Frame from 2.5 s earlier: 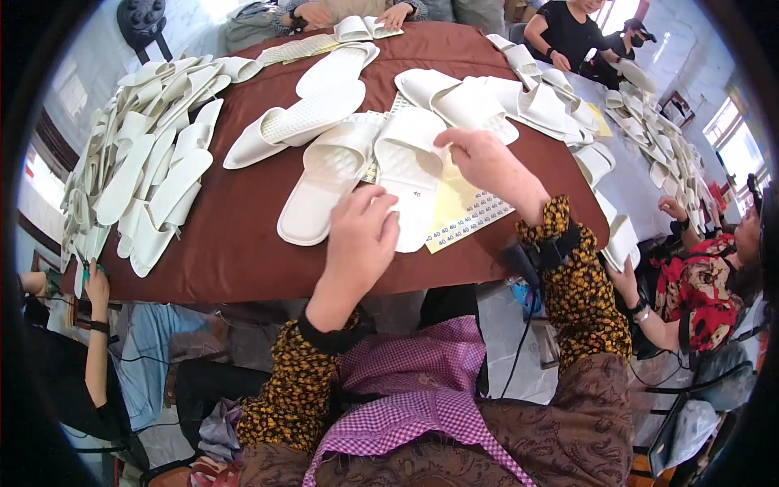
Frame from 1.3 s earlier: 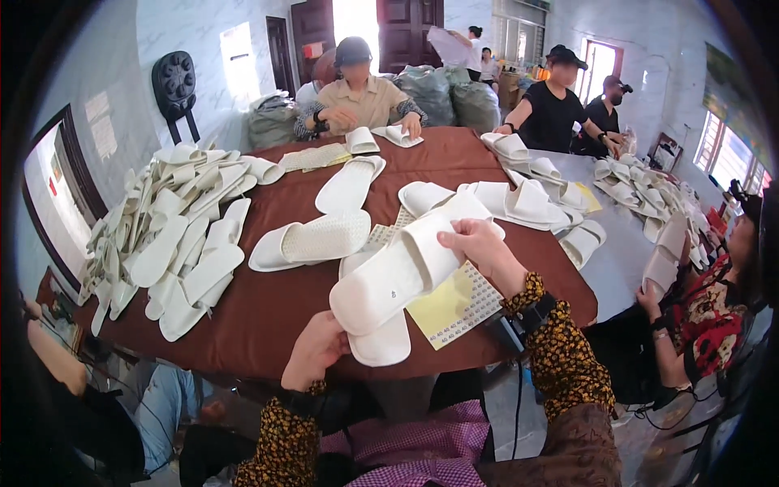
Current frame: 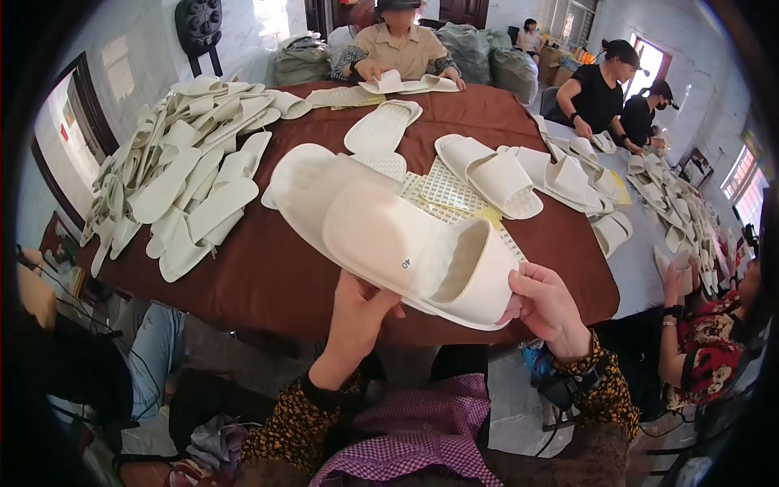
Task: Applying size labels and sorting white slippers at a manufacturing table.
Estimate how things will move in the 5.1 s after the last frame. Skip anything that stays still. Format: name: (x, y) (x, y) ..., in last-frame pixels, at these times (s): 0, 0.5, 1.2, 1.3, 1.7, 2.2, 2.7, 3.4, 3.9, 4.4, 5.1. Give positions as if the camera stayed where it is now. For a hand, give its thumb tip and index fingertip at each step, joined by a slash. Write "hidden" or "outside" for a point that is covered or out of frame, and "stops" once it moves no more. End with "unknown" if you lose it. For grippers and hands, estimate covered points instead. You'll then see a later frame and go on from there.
white slipper: (420, 253) (408, 249) (402, 251) (406, 249) (427, 238) (577, 204) (577, 209) (581, 214) stops
white slipper: (319, 201) (331, 196) (348, 225) (353, 226) (381, 216) (570, 179) (569, 189) stops
white slipper: (380, 166) (380, 166) (380, 166) (380, 166) (380, 166) (380, 166) (380, 166) (380, 166) (388, 173) (361, 175) (374, 153)
left hand: (398, 283)/(385, 253) (401, 292)/(387, 260) (427, 309)/(416, 283) (430, 308)/(419, 282) (442, 301)/(430, 272) (363, 276)/(362, 266) (357, 278)/(358, 272) (366, 254)/(366, 233) (342, 209)/(341, 178) (329, 210)/(330, 167) (334, 186)/(336, 152)
right hand: (515, 270)/(504, 276) (513, 275)/(501, 282) (484, 273)/(462, 270) (486, 269)/(463, 266) (512, 265)/(489, 264) (608, 236)/(599, 234) (600, 235)/(591, 233) (572, 187)/(554, 184) (462, 165)/(449, 162) (453, 179)/(443, 176) (453, 182)/(444, 181)

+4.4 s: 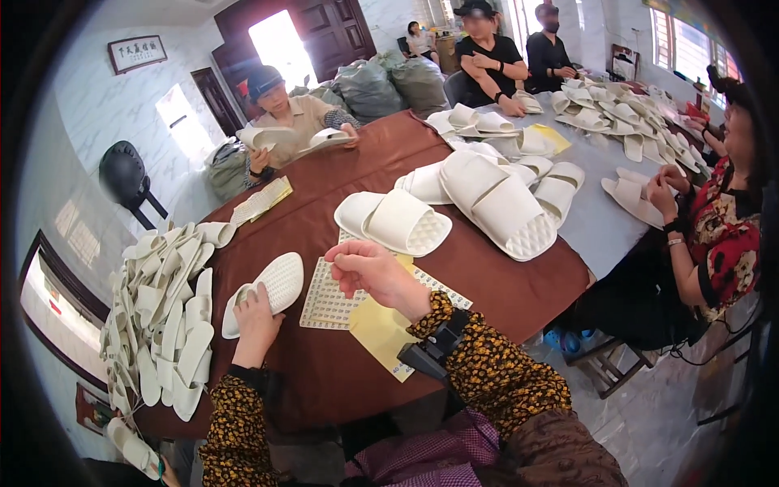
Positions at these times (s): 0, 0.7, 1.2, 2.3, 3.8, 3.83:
white slipper: (274, 286) (259, 273) (250, 286) (286, 274) (342, 329) (342, 329)
white slipper: (235, 315) (235, 315) hidden (264, 311) (294, 368) (294, 368)
left hand: (278, 318)/(259, 284) (259, 305)/(245, 278) (239, 318)/(231, 287) (246, 312)/(235, 304) (292, 377)/(262, 355) (300, 380)/(271, 357)
right hand: (336, 258)/(328, 259) (337, 261)/(330, 263) (326, 280)/(317, 262) (331, 281)/(315, 269) (403, 255)/(392, 254) (412, 254)/(403, 254)

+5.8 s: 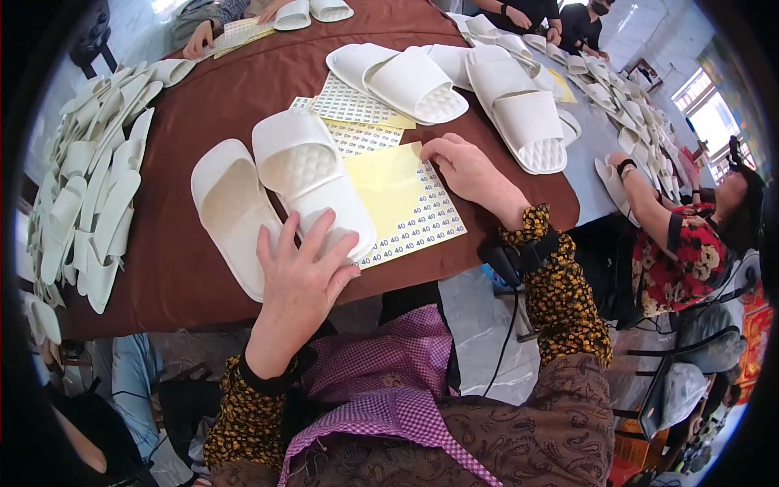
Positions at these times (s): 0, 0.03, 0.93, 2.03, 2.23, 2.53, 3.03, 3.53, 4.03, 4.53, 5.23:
white slipper: (314, 183) (314, 183) (314, 183) (314, 183) (314, 183) (314, 183) (314, 183) (314, 183) (314, 183) (301, 189) (298, 189)
yellow sheet of size stickers: (404, 203) (404, 203) (405, 204) (413, 217) (412, 216) (414, 216) (412, 216) (414, 216) (408, 177) stops
left hand: (348, 271)/(348, 238) (348, 271)/(348, 238) (345, 271)/(346, 238) (403, 211)/(408, 182) (402, 211)/(407, 182) (403, 212)/(409, 181) (403, 213)/(408, 182) (404, 212)/(408, 182) (396, 209)/(405, 174) (349, 269)/(342, 233) (347, 258)/(341, 229)
right hand: (436, 157)/(428, 154) (436, 157)/(428, 154) (436, 155)/(428, 154) (432, 160)/(428, 160) (432, 159)/(428, 160) (435, 159)/(429, 158) (437, 159)/(430, 157) (443, 154)/(437, 154) (446, 141)/(432, 141) (366, 167)/(357, 172) (351, 190)/(347, 188)

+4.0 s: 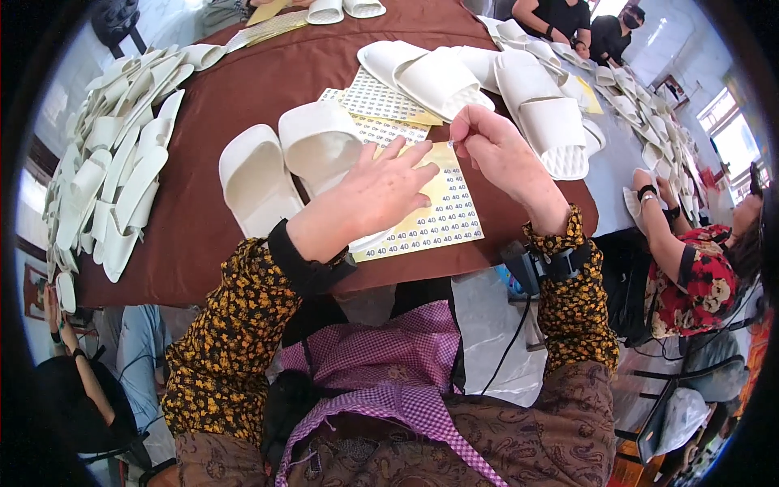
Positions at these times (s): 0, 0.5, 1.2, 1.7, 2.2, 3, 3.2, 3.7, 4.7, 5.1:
white slipper: (326, 161) (332, 174) (330, 174) (346, 157) (356, 159) (341, 165) stops
left hand: (421, 203)/(431, 170) (370, 257)/(366, 221) (369, 246)/(365, 217) (375, 232)/(372, 197) (373, 237)/(377, 199) (373, 233)/(371, 198) (372, 236)/(371, 202) (374, 236)/(359, 193) (378, 244)/(362, 193) (377, 239)/(365, 185)
right hand: (473, 140)/(460, 139) (394, 159)/(385, 164) (377, 181)/(374, 179) (399, 200)/(378, 184) (408, 211)/(390, 199) (403, 201)/(378, 184) (397, 192)/(376, 178) (401, 186)/(381, 178) (381, 177)/(377, 179) (382, 180)/(373, 182)

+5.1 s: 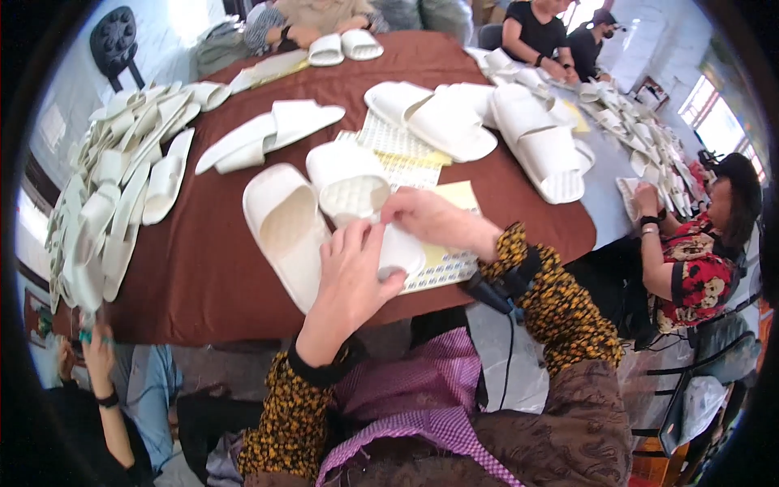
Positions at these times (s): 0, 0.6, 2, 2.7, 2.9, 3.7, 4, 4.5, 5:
white slipper: (287, 233) (287, 233) (287, 233) (287, 233) (287, 233) (287, 233) (287, 233) (294, 237) (303, 238)
nested pair of white slippers: (431, 121) (431, 121) (431, 121) (432, 118) (424, 121) (443, 153) (496, 128) stops
left hand: (395, 272)/(382, 223) (392, 276)/(381, 236) (390, 271)/(379, 231) (390, 274)/(380, 229) (386, 275)/(376, 230) (389, 270)/(380, 228) (384, 271)/(372, 232) (313, 271)/(296, 241) (275, 250)/(246, 213)
right hand: (395, 218)/(386, 220) (393, 222)/(385, 223) (412, 222)/(390, 215) (478, 131)/(484, 128) (468, 133)/(469, 138) (506, 174)/(503, 168) (463, 195)/(452, 190) (415, 229)/(389, 221) (349, 138)/(334, 124)

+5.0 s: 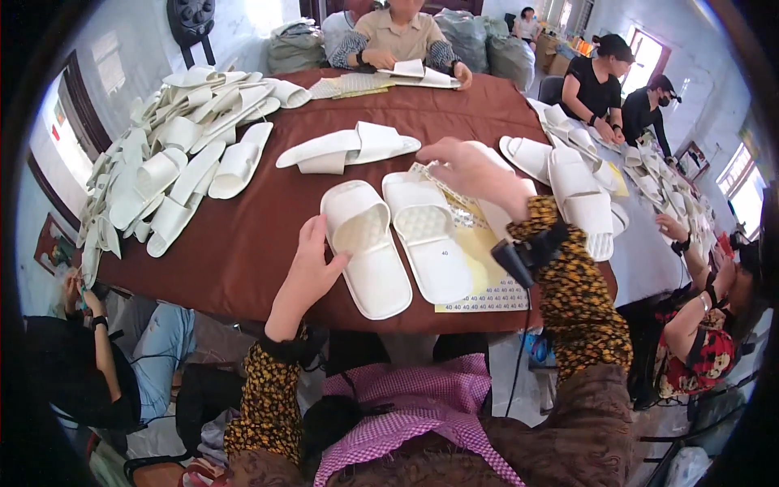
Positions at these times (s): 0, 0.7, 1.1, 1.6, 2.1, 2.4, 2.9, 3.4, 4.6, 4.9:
white slipper: (427, 237) (435, 222) (485, 163) (467, 159) (391, 231) (386, 237) (369, 239) (440, 205) (554, 205) (554, 205)
white slipper: (365, 250) (365, 249) (334, 238) (309, 221) (326, 248) (326, 252) (320, 244) (394, 193) (540, 176) (540, 176)
small size 40 sticker: (444, 253) (450, 257) (468, 211) (438, 185) (355, 245) (344, 250) hidden hidden hidden hidden
left hand: (346, 254)/(324, 215) (338, 236)/(327, 192) (302, 243)/(276, 207) (282, 242)/(244, 214) (323, 260)/(280, 231) (283, 251)/(260, 235) (286, 244)/(276, 236) (293, 242)/(288, 224) (332, 271)/(331, 261) (327, 270)/(326, 261)
right hand: (435, 172)/(423, 157) (416, 187)/(419, 167) (501, 139)/(509, 134) (528, 130)/(522, 144) (441, 206)/(441, 217) (427, 221)/(421, 224) (396, 220)/(393, 229) (493, 208)/(490, 209) (585, 237)/(583, 223) (590, 266)/(585, 256)

